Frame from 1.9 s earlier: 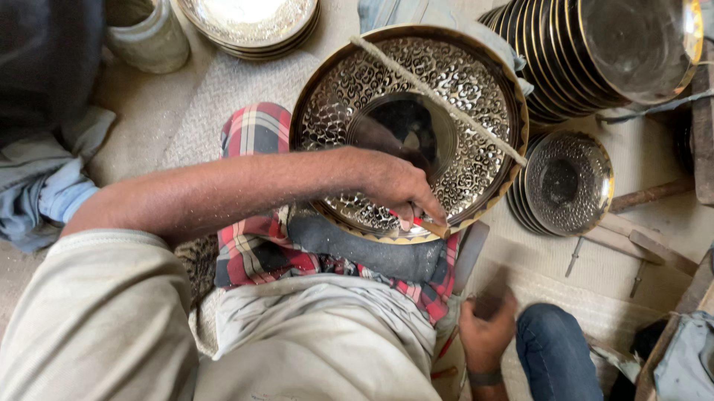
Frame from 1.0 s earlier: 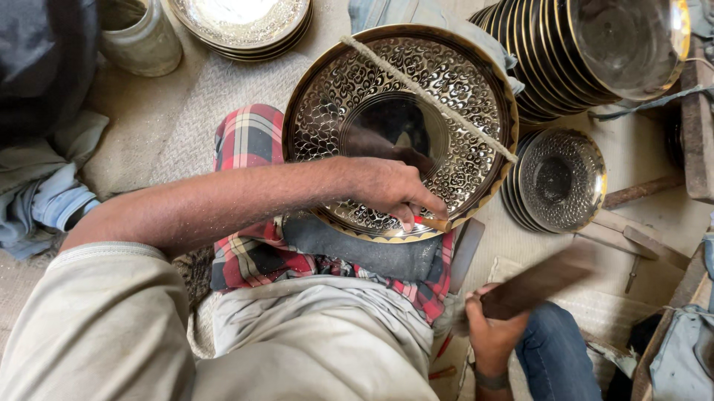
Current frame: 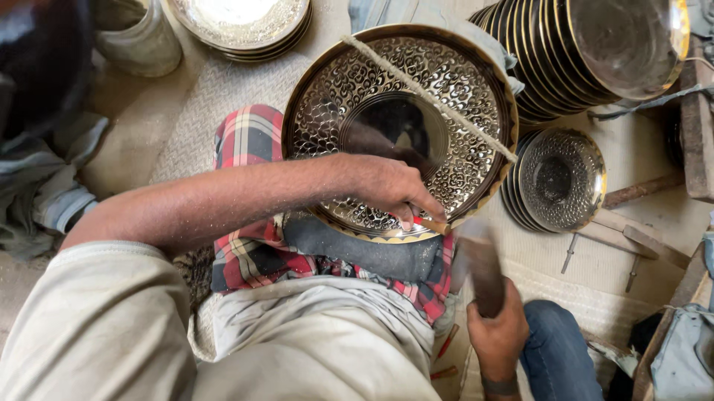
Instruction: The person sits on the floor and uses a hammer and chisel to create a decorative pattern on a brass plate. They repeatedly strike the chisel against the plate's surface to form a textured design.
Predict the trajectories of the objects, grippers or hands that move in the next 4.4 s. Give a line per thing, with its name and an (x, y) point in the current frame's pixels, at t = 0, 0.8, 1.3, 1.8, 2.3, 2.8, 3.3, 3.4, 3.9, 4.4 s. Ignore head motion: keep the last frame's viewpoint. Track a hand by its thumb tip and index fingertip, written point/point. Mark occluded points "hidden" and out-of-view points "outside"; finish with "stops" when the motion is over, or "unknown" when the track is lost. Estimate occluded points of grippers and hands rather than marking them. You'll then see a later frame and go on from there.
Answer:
wooden mallet bar: (484, 273) (479, 256) (499, 269) (539, 276) (491, 300) (548, 294) (511, 278) (470, 270) (486, 290) (483, 269)
small red-and-orange chisel: (431, 224) (426, 216) (426, 215) (424, 218) (420, 235) (417, 225) (417, 224) (418, 225) (415, 225) (418, 207)
left hand: (409, 231)/(447, 220) (407, 229)/(438, 207) (408, 225)/(439, 207) (407, 228)/(438, 211) (399, 241)/(440, 234) (396, 232)/(432, 221) (396, 235)/(432, 222) (396, 234)/(431, 221) (394, 235)/(432, 223) (405, 219)/(433, 201)
right hand: (472, 303)/(496, 279) (486, 296)/(503, 266) (480, 296)/(507, 268) (491, 297)/(524, 276) (463, 294)/(477, 289) (480, 295)/(520, 279) (467, 294)/(496, 279) (464, 302)/(490, 276) (465, 298)/(494, 275) (462, 301)/(487, 274)

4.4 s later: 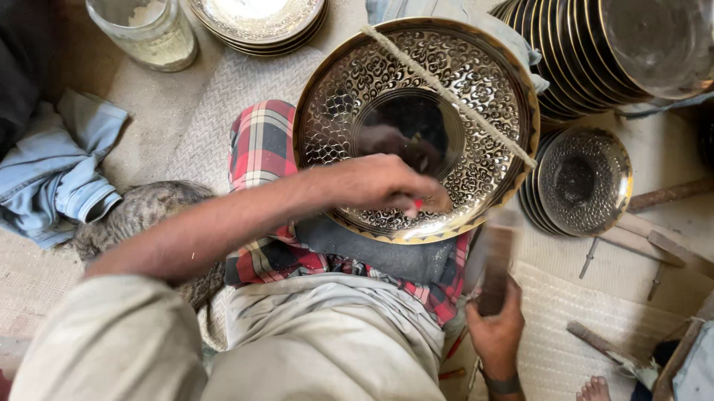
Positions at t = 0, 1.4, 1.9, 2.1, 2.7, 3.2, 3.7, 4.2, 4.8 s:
wooden mallet bar: (495, 270) (505, 193) (568, 186) (506, 202) (494, 213) (498, 217) (522, 218) (479, 240) (518, 219)
small red-and-orange chisel: (431, 205) (417, 181) (414, 185) (415, 183) (417, 193) (419, 190) (424, 190) (430, 208) (410, 181)
left hand: (417, 217)/(446, 199) (414, 205)/(422, 167) (412, 206)/(420, 169) (412, 204)/(423, 172) (412, 213)/(426, 174) (411, 211)/(427, 174) (412, 214)/(430, 178) (410, 223)/(441, 196) (404, 202)/(418, 167)
right hand: (472, 301)/(500, 274) (546, 254)/(554, 191) (539, 234)/(574, 181) (533, 266)/(546, 206) (530, 262)/(534, 219) (527, 269)/(537, 217) (531, 273)/(547, 222) (487, 290)/(508, 254) (483, 265)/(517, 219)

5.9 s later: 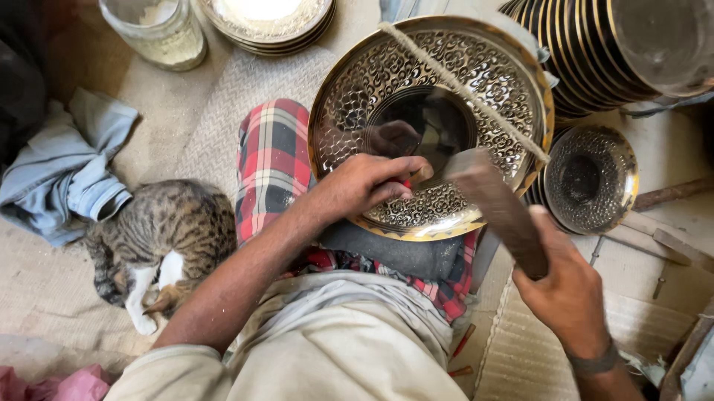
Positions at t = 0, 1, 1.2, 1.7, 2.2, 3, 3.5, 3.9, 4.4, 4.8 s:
wooden mallet bar: (502, 214) (483, 185) (492, 179) (493, 183) (523, 166) (522, 237) (494, 225) (495, 224) (492, 229) (530, 231)
small red-and-orange chisel: (416, 178) (396, 176) (396, 175) (396, 173) (373, 158) (431, 182) (433, 187) stops
left hand: (407, 195)/(426, 162) (397, 193)/(398, 162) (398, 194)/(400, 163) (396, 193)/(402, 161) (380, 171)/(384, 146) (417, 200)/(443, 168) (420, 204)/(444, 176) stops
right hand: (516, 269)/(540, 210) (529, 233)/(515, 172) (520, 238)/(531, 168) (538, 243)/(537, 173) (497, 224)/(557, 168) (491, 273)/(518, 246) (508, 266)/(541, 230) (509, 272)/(534, 234) (512, 281)/(539, 242) (499, 280)/(529, 248)

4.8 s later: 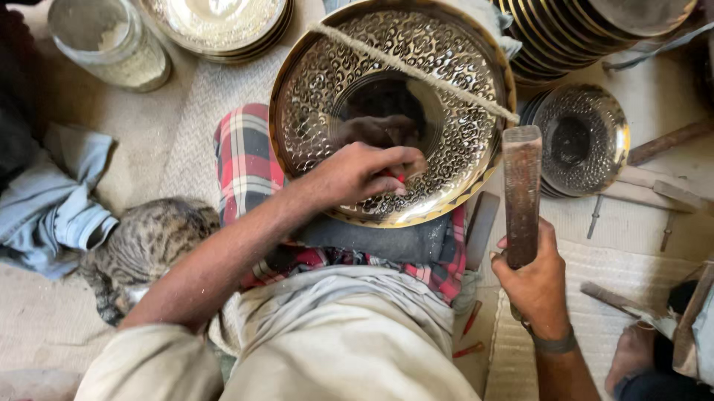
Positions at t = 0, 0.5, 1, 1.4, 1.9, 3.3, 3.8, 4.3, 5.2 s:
wooden mallet bar: (521, 198) (548, 201) (504, 207) (521, 207) (541, 223) (478, 222) (534, 230) (521, 241) (522, 238)
small red-and-orange chisel: (411, 173) (417, 178) (417, 178) (417, 178) (415, 183) (418, 191) (419, 192) (417, 201) (417, 203)
left hand: (401, 194)/(422, 158) (405, 198)/(428, 166) (405, 196)/(429, 162) (404, 197)/(428, 163) (401, 201)/(426, 168) (400, 205)/(434, 177) (400, 207)/(435, 180) (397, 214)/(428, 194) (402, 213)/(430, 194)
right hand: (497, 254)/(523, 216) (502, 248)/(524, 210) (499, 250)/(522, 219) (500, 251)/(528, 210) (500, 249)/(522, 233) (494, 260)/(520, 225) (490, 264)/(524, 235) (482, 266)/(512, 241) (477, 272)/(508, 244)

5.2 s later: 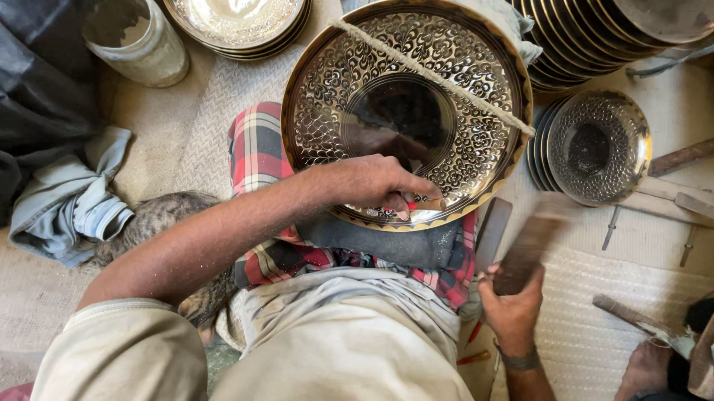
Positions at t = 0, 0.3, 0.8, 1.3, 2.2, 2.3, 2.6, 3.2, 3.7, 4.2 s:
wooden mallet bar: (529, 247) (497, 246) (474, 248) (498, 255) (580, 218) (515, 199) (532, 196) (496, 215) (599, 209) (491, 199)
small red-and-orange chisel: (425, 205) (424, 204) (422, 208) (422, 209) (420, 169) (420, 172) (419, 173) (420, 176) (415, 167) (413, 170)
left hand: (409, 215)/(439, 198) (407, 215)/(438, 198) (406, 214)/(437, 202) (401, 216)/(437, 201) (406, 192)/(434, 156) (406, 191)/(434, 157) (405, 191)/(434, 156) (406, 195)/(435, 163) (404, 190)/(427, 153) (400, 187)/(429, 156)
right hand: (481, 279)/(514, 252) (481, 283)/(510, 257) (481, 283)/(512, 254) (473, 278)/(505, 259) (497, 251)/(524, 221) (507, 245)/(537, 210) (508, 244)/(539, 213) (511, 266)/(538, 224) (507, 244)/(543, 210) (507, 241)/(536, 200)

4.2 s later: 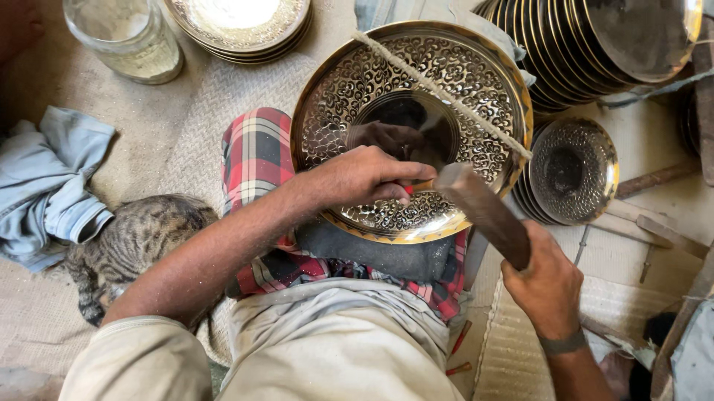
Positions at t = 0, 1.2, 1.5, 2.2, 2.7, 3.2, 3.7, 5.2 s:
wooden mallet bar: (486, 216) (579, 215) (525, 208) (536, 213) (508, 210) (526, 203) (473, 210) (487, 277)
small red-and-orange chisel: (419, 186) (417, 181) (415, 184) (414, 185) (414, 179) (411, 184) (407, 184) (371, 115)
left hand: (406, 201)/(435, 173) (403, 199)/(428, 168) (401, 204)/(427, 171) (401, 202)/(428, 173) (403, 193)/(427, 165) (396, 196)/(424, 168) (397, 197)/(424, 171) (364, 139)/(364, 108)
right hand: (500, 256)/(529, 219) (504, 251)/(536, 221) (494, 248)/(523, 215) (499, 258)/(523, 219) (502, 248)/(530, 221) (489, 249)/(513, 216) (486, 250)/(506, 217) (467, 296)/(495, 289)

